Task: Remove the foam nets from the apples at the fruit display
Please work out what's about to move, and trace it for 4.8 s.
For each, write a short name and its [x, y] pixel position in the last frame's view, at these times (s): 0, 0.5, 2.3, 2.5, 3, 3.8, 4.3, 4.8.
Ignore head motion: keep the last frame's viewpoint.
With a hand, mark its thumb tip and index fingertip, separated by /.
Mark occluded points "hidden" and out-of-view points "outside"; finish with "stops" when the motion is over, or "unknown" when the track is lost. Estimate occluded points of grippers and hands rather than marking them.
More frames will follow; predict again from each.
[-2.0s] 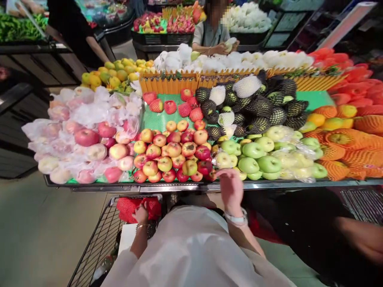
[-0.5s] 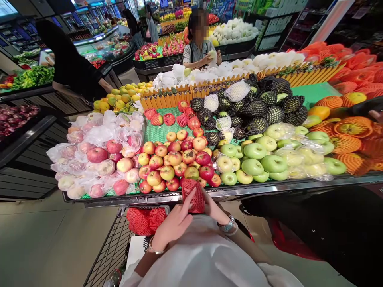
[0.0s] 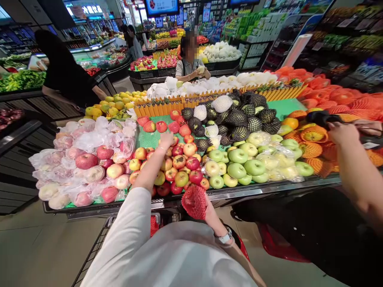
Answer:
red foam net: [194, 197] [207, 195] [188, 191] [184, 195] [152, 132] [153, 144] stops
red-yellow apple: [174, 140] [177, 136] [192, 190] [189, 194] [150, 132] [153, 146] stops
left hand: [176, 141]/[172, 135] [180, 138]/[173, 132] [181, 196]/[174, 183] [195, 209]/[185, 180] [157, 141]/[151, 128] [83, 209]/[88, 201] [156, 224]/[153, 224] unknown

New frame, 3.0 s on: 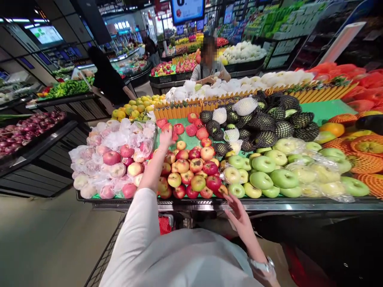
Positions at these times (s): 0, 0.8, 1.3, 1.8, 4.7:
red foam net: [171, 134] [171, 145] stops
red-yellow apple: [170, 133] [171, 147] stops
orange-red apple: [207, 153] [207, 153] [207, 153] [207, 153] [207, 199]
left hand: [176, 143]/[171, 130] [109, 200]/[113, 194] [169, 225]/[166, 224] unknown
right hand: [226, 209]/[228, 194] [213, 209]/[210, 204] [187, 233]/[180, 226] [194, 217]/[190, 210] [208, 217]/[211, 192]

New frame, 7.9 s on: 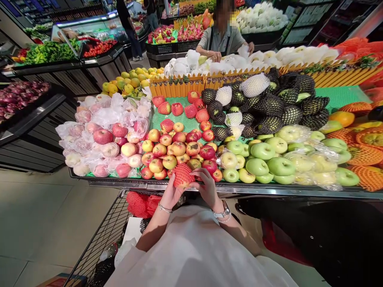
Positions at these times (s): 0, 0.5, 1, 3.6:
red foam net: [183, 175] [181, 176] [190, 115] [189, 125]
orange-red apple: [183, 177] [181, 178] [190, 116] [189, 126]
left hand: [175, 171]/[184, 169] [173, 173]/[181, 170] [192, 124]/[188, 108] [156, 191]/[156, 189]
right hand: [191, 179]/[188, 174] [192, 184]/[188, 186] [197, 185]/[191, 181] [187, 201]/[183, 201]

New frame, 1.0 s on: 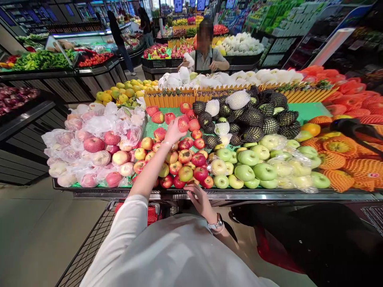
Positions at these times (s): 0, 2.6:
red foam net: [183, 124] [181, 133]
orange-red apple: [183, 125] [181, 134]
left hand: [185, 133]/[181, 118] [148, 200]/[148, 197]
right hand: [189, 192]/[183, 188] [180, 209]/[175, 209]

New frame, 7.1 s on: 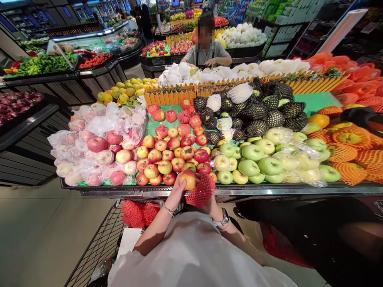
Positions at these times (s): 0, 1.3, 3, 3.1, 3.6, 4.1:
red foam net: [201, 191] [190, 187] [189, 186] [181, 177] [171, 117] [173, 122]
yellow-red apple: [187, 180] [193, 188] [191, 185] [184, 176] [171, 118] [173, 123]
left hand: [186, 179]/[187, 172] [177, 179]/[189, 177] [181, 178]/[190, 178] [173, 170]/[179, 169] [176, 122]/[170, 113] [179, 123]/[181, 127]

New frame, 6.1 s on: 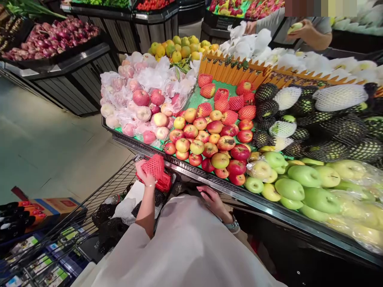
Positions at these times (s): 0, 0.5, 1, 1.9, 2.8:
red foam net: [153, 167] [204, 184] [214, 186] [234, 189] [223, 173]
left hand: [147, 165]/[149, 162] [199, 171]/[209, 164] [213, 174]/[218, 162] [222, 167]/[223, 150] [219, 164]/[219, 156]
right hand: [202, 192]/[197, 188] [220, 190]/[216, 195] [220, 190]/[219, 189] [240, 181]/[228, 174] [217, 179]/[217, 166]

